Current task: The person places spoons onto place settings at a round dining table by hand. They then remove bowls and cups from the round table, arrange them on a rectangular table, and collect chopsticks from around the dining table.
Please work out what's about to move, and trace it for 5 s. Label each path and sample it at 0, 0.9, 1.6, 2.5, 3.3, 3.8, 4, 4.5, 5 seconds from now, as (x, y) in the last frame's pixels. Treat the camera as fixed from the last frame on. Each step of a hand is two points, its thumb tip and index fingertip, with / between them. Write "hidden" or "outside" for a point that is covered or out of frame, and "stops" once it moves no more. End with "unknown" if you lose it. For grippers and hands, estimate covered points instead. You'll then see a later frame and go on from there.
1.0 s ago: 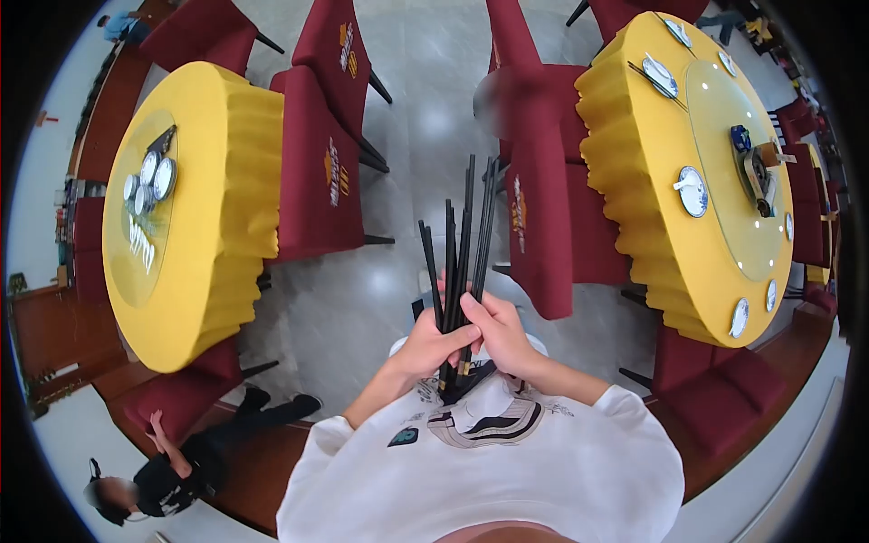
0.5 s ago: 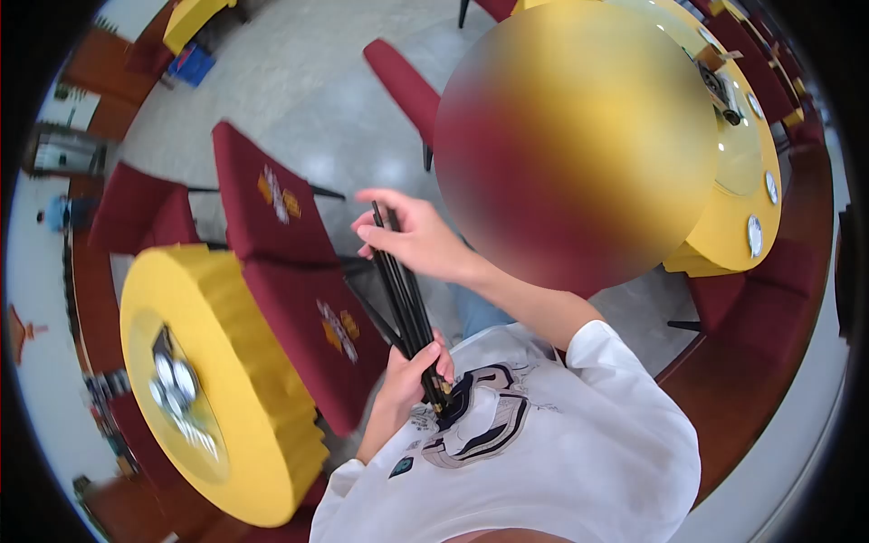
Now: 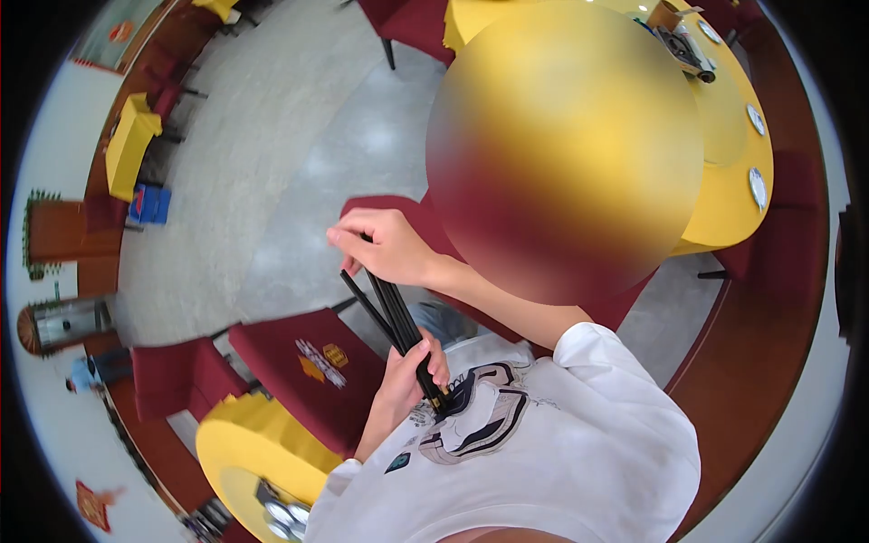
bundle of black chopsticks: (401, 326) (265, 100) outside outside outside outside (252, 4) outside outside
pair of black chopsticks: (564, 99) (564, 99) (564, 99) (579, 102) outside hidden hidden hidden hidden
left hand: (426, 340)/(428, 347) (266, 116)/(254, 123) outside outside outside outside outside/(262, 4) outside outside
right hand: (334, 238)/(337, 246) (312, 55)/(323, 60) (562, 80)/(577, 91) (563, 95)/(580, 98) outside outside (246, 7)/(249, 7) outside outside

